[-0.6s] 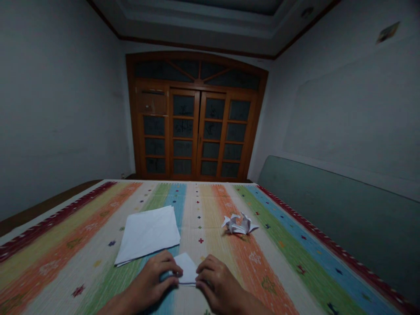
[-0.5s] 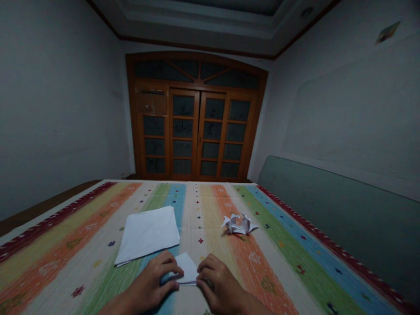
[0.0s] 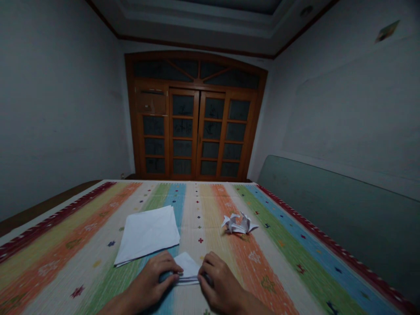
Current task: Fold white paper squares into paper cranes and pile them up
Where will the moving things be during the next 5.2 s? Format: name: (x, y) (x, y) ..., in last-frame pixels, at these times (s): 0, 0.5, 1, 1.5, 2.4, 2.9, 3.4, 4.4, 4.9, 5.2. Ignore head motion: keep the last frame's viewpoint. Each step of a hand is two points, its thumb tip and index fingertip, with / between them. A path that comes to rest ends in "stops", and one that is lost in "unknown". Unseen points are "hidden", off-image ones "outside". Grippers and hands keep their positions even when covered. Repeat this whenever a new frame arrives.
left hand: (179, 274)/(183, 276) (176, 275)/(183, 274) (173, 274)/(181, 279) (175, 277)/(183, 282) (178, 278)/(184, 280) (178, 294)/(197, 280) (173, 279)/(181, 280) (182, 273)/(185, 277) (183, 269)/(188, 272) (179, 262)/(185, 266)
right hand: (201, 278)/(197, 280) (202, 276)/(199, 279) (201, 280)/(198, 280) (202, 280)/(199, 276) (201, 278)/(201, 276) (200, 278)/(203, 274) (203, 276)/(202, 266) (204, 269)/(198, 266) (205, 271)/(194, 269) (205, 271)/(193, 269)

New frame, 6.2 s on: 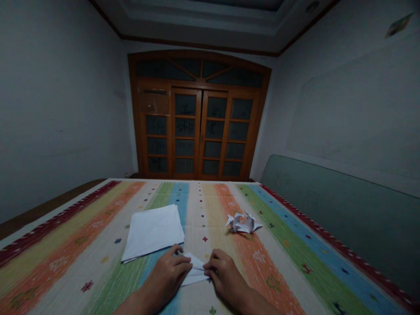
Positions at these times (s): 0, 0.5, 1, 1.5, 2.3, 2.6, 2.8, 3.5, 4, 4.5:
left hand: (190, 266)/(194, 271) (184, 270)/(194, 259) (183, 270)/(190, 267) (182, 268)/(190, 271) (182, 278)/(196, 269) (183, 279)/(196, 266) (183, 277)/(195, 272) (180, 286)/(192, 286) (186, 282)/(190, 286) (183, 278)/(197, 277)
right hand: (210, 271)/(201, 272) (211, 273)/(204, 268) (210, 274)/(202, 271) (209, 274)/(203, 276) (206, 279)/(205, 276) (207, 278)/(201, 269) (209, 277)/(203, 267) (213, 275)/(210, 272) (211, 281)/(204, 278) (212, 291)/(197, 279)

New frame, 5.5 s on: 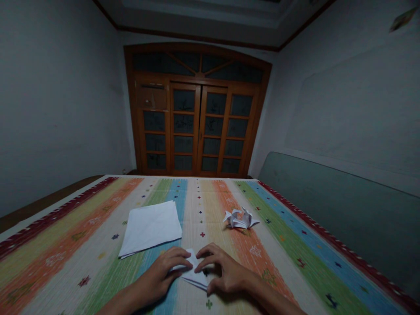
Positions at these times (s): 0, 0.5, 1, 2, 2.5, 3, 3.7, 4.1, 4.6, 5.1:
partly folded white paper crane: (192, 272) (193, 271) (191, 280) (190, 275) (190, 276) (192, 272) (193, 259) (194, 251) (192, 258) (192, 259)
left hand: (180, 271)/(192, 269) (184, 273)/(192, 269) (184, 273)/(188, 275) (181, 271)/(180, 274) (183, 273)/(181, 263) (187, 269)/(180, 271) (186, 255)/(185, 257) (180, 254)/(185, 252) (185, 260)/(184, 248) (182, 260)/(185, 264)
right hand: (203, 301)/(195, 275) (199, 274)/(197, 278) (196, 268)/(192, 255) (201, 269)/(197, 265) (196, 274)/(197, 260) (196, 275)/(197, 265) (197, 253)/(197, 258) (206, 250)/(197, 249) (197, 259)/(199, 242) (200, 256)/(197, 258)

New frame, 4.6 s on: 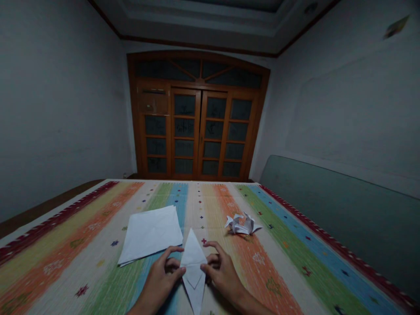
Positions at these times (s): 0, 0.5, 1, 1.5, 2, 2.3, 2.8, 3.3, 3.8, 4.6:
partly folded white paper crane: (193, 266) (193, 267) (193, 270) (192, 268) (189, 281) (188, 290) (190, 292) stops
left hand: (186, 268)/(185, 255) (183, 268)/(187, 272) (188, 272)/(188, 264) (188, 264)/(186, 246) (187, 266)/(190, 261) (186, 276)/(192, 268) (183, 282)/(187, 276) (177, 282)/(184, 288) (184, 287)/(186, 287) (186, 283)/(185, 278)
right hand: (199, 267)/(200, 249) (202, 264)/(198, 266) (200, 272)/(198, 259) (197, 271)/(198, 244) (206, 261)/(206, 242) (199, 282)/(195, 272) (202, 277)/(197, 277) (207, 290)/(197, 290) (200, 287)/(197, 287) (199, 289)/(195, 279)

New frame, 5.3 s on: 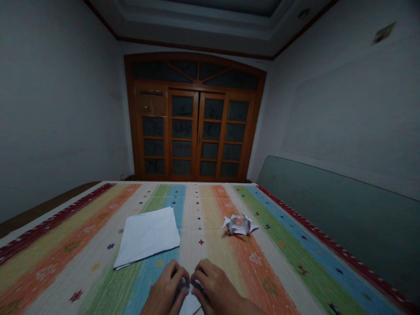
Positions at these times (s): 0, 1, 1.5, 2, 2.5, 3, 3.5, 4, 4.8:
partly folded white paper crane: (190, 296) (187, 273) (188, 272) (187, 274) (189, 283) stops
left hand: (182, 289)/(190, 285) (170, 281)/(182, 281) (177, 287)/(186, 289) (183, 288)/(187, 291) (181, 287)/(186, 288) (177, 288)/(184, 292) (173, 286)/(188, 267) (175, 282)/(189, 270) (176, 278)/(181, 283)
right hand: (197, 293)/(192, 287) (208, 283)/(195, 277) (203, 285)/(194, 285) (206, 303)/(192, 288) (197, 295)/(196, 293) (198, 297)/(193, 291) (196, 293)/(190, 279) (199, 285)/(192, 283) (198, 291)/(192, 290)

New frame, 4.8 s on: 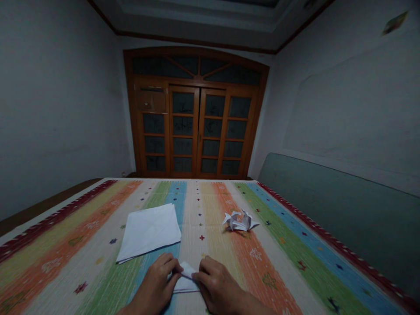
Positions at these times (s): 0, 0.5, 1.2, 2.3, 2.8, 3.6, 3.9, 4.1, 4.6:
partly folded white paper crane: (186, 278) (186, 278) (186, 277) (185, 279) (187, 276) (186, 276) (188, 272) (190, 271) (186, 283)
left hand: (177, 272)/(182, 277) (175, 277)/(182, 282) (174, 291)/(185, 285) (179, 280)/(185, 274) (177, 280)/(183, 288) (176, 290)/(179, 298) (180, 277)/(182, 287) (180, 271)/(190, 268) (179, 272)/(183, 273)
right hand: (198, 285)/(193, 284) (195, 292)/(193, 288) (195, 289)/(189, 288) (196, 289)/(187, 275) (197, 288)/(195, 289) (198, 291)/(197, 291) (197, 286)/(194, 284) (198, 271)/(196, 274) (199, 273)/(194, 272)

